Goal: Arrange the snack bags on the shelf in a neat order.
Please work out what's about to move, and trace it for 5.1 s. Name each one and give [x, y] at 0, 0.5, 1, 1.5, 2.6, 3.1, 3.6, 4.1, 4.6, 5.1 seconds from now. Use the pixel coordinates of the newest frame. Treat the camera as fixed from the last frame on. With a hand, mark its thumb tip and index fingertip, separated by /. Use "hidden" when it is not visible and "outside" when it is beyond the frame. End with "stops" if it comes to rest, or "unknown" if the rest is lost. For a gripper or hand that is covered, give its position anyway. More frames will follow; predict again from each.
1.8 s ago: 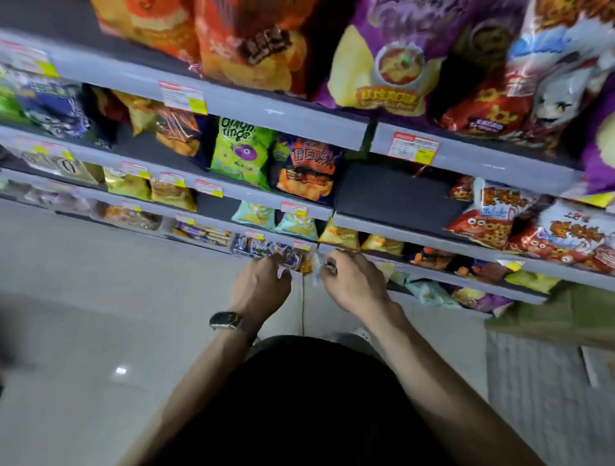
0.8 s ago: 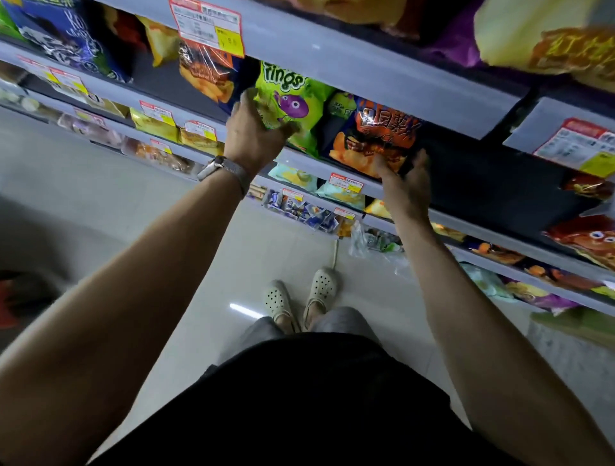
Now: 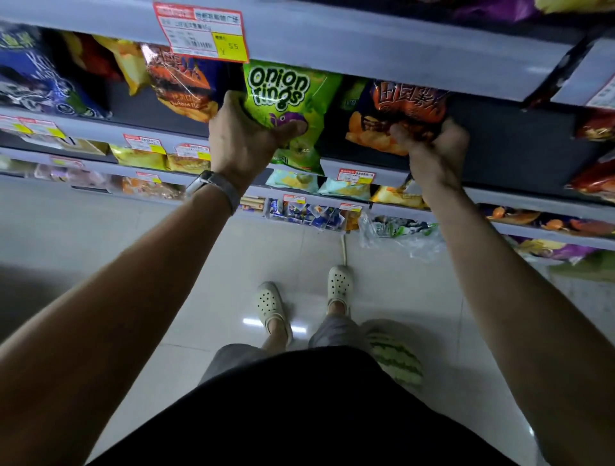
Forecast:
green onion rings bag: [288, 110] [269, 127] [219, 159] [247, 162] [375, 120] [372, 129] stops
navy and orange potato chip bag: [396, 117] [373, 115] [297, 94] [285, 82] [282, 111] stops
left hand: [304, 122]/[256, 107] [279, 154]/[241, 124] [241, 187]/[200, 171] [263, 191]/[225, 170] [373, 152]/[344, 117] [341, 174]/[326, 145] [211, 208]/[223, 189] [36, 232]/[68, 211] [53, 181]/[60, 167] outside
right hand: [391, 129]/[412, 121] [362, 137]/[385, 126] [286, 120]/[313, 105] [304, 142]/[325, 137] [368, 145]/[399, 124] [391, 166]/[413, 150] [254, 198]/[276, 183] [128, 219]/[148, 199] [119, 148]/[136, 135] [82, 110]/[101, 91]

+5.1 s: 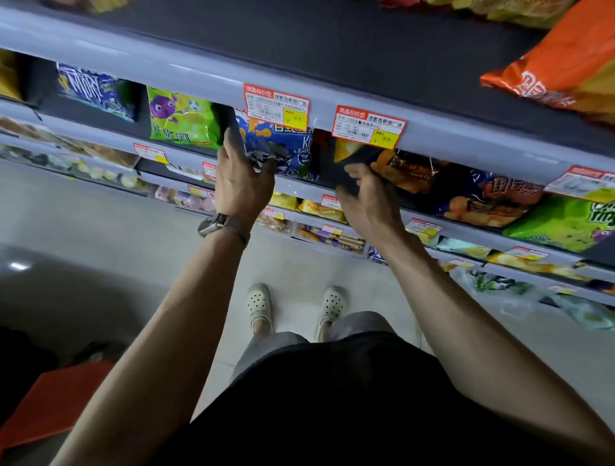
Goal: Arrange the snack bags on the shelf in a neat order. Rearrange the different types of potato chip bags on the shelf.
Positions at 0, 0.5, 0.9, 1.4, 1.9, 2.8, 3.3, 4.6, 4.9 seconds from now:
green onion rings bag: [183, 119] [183, 119] [192, 113] [166, 108] [54, 147] [267, 141] [295, 144] stops
blue Japanese-style fish snack bag: [279, 148] [277, 141] [277, 141] [235, 133] [164, 100] [159, 103] stops
left hand: [271, 161]/[231, 131] [201, 149]/[181, 120] [183, 114]/[158, 108] [149, 118]/[143, 114] [58, 173]/[56, 173] [243, 158]/[239, 146] [272, 166]/[265, 145] [116, 312]/[123, 289] outside/[11, 286]
right hand: [338, 186]/[345, 168] [280, 156]/[303, 144] [292, 158]/[297, 160] [256, 148]/[263, 158] [184, 103]/[193, 106] [259, 173]/[277, 164] [292, 169]/[307, 174] [121, 323]/[143, 296] [28, 302]/[57, 279]

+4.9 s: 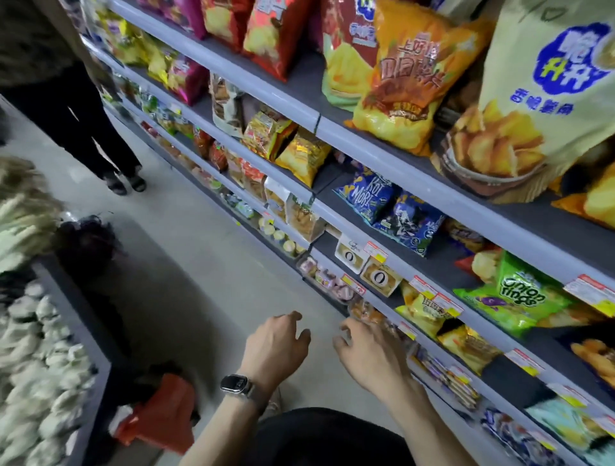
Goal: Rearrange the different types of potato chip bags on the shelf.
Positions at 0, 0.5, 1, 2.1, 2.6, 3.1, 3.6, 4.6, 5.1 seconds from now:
striped Oishi prawn cracker bag: [267, 133] [267, 133] [267, 133] [263, 136] [257, 129] [238, 129] [229, 143] [299, 154] [305, 159]
yellow Oishi potato chip bag: [305, 157] [305, 157] [305, 157] [294, 157] [297, 159] [296, 157] [271, 133] [264, 135] [264, 135]
left hand: [307, 325]/[301, 309] [240, 278]/[240, 271] [258, 191]/[256, 190] [270, 137]/[253, 128] [257, 131]/[244, 126] [240, 138]/[228, 137] [231, 150]/[217, 153] [291, 153]/[282, 146] [292, 159]/[288, 149]
right hand: [335, 332]/[341, 322] [271, 263]/[279, 263] [280, 194]/[284, 195] [293, 148]/[312, 162] [291, 160]/[310, 162] [288, 163]/[309, 163] [261, 144]/[285, 145] [289, 169]/[306, 165] [297, 171]/[310, 173]

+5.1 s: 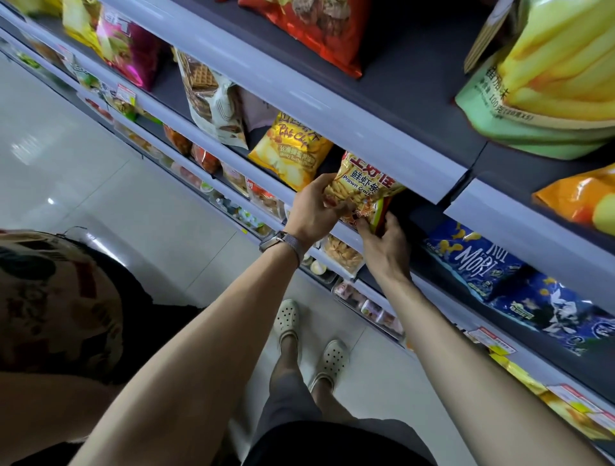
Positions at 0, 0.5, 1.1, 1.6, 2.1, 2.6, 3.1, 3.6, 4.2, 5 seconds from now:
striped Oishi prawn cracker bag: [363, 187] [357, 198] [357, 198] [357, 198] hidden hidden hidden hidden hidden hidden
left hand: [353, 204]/[338, 180] [289, 221]/[289, 201] [196, 190]/[202, 174] [83, 82]/[79, 76] outside outside outside outside outside outside
right hand: [359, 219]/[375, 212] [344, 243]/[368, 226] [202, 188]/[223, 175] [95, 69]/[117, 66] outside outside outside outside outside outside

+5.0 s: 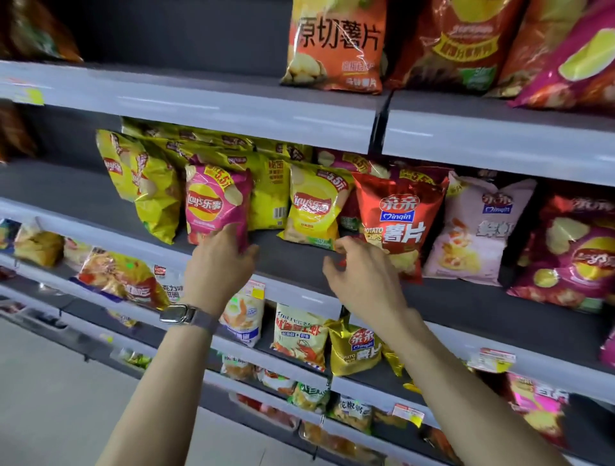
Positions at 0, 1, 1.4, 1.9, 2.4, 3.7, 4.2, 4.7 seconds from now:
magenta Lay's chip bag: [217, 204] [228, 204] [220, 209] [140, 199] [149, 215] [327, 200] [334, 195] [334, 195]
yellow Lay's chip bag: [315, 205] [299, 218] [300, 219] [249, 206] [233, 203] [205, 213] stops
left hand: [252, 247]/[235, 236] [231, 212]/[194, 197] [222, 210]/[199, 206] [145, 208]/[120, 204] [152, 222]/[123, 212] [335, 212]/[308, 208] [328, 265]/[315, 235] [381, 267]/[367, 240]
right hand: [327, 258]/[336, 244] [283, 237]/[311, 224] [283, 245]/[298, 229] [218, 238]/[248, 217] [197, 241]/[236, 212] [319, 265]/[332, 242] [365, 272]/[370, 260] [532, 295]/[555, 266]

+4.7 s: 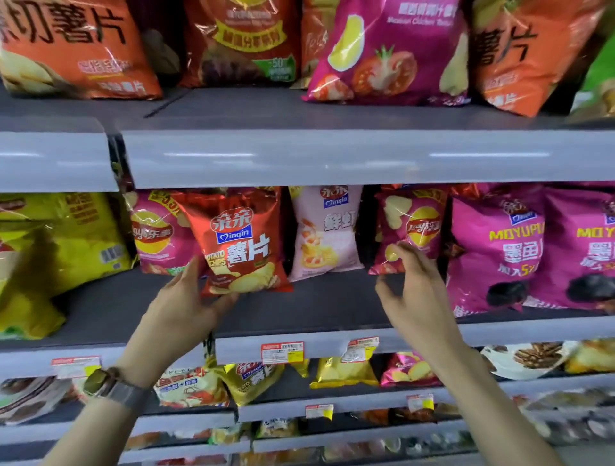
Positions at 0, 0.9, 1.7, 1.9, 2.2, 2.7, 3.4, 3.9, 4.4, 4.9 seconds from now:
red Qinqin potato chip bag: [236, 240] [253, 242] [252, 241] [230, 246] [142, 277] [56, 324] [180, 288] [389, 234] [432, 217] [425, 221]
magenta Lay's chip bag: [411, 227] [407, 228] [393, 240] [368, 251] [290, 259] [236, 237] [260, 248] stops
left hand: [237, 293]/[218, 265] [276, 267]/[247, 240] [275, 257]/[228, 231] [252, 266]/[208, 233] [178, 301]/[128, 267] [105, 351]/[49, 311] [208, 326]/[163, 278] [399, 256]/[346, 217] [439, 236]/[389, 206] [420, 242]/[392, 219]
right hand: [380, 279]/[394, 245] [390, 241]/[429, 225] [381, 252]/[406, 236] [356, 262]/[388, 238] [274, 268]/[316, 243] [208, 255]/[275, 235] [264, 279]/[285, 248] [404, 293]/[410, 272] [440, 315]/[435, 289] [442, 318]/[440, 293]

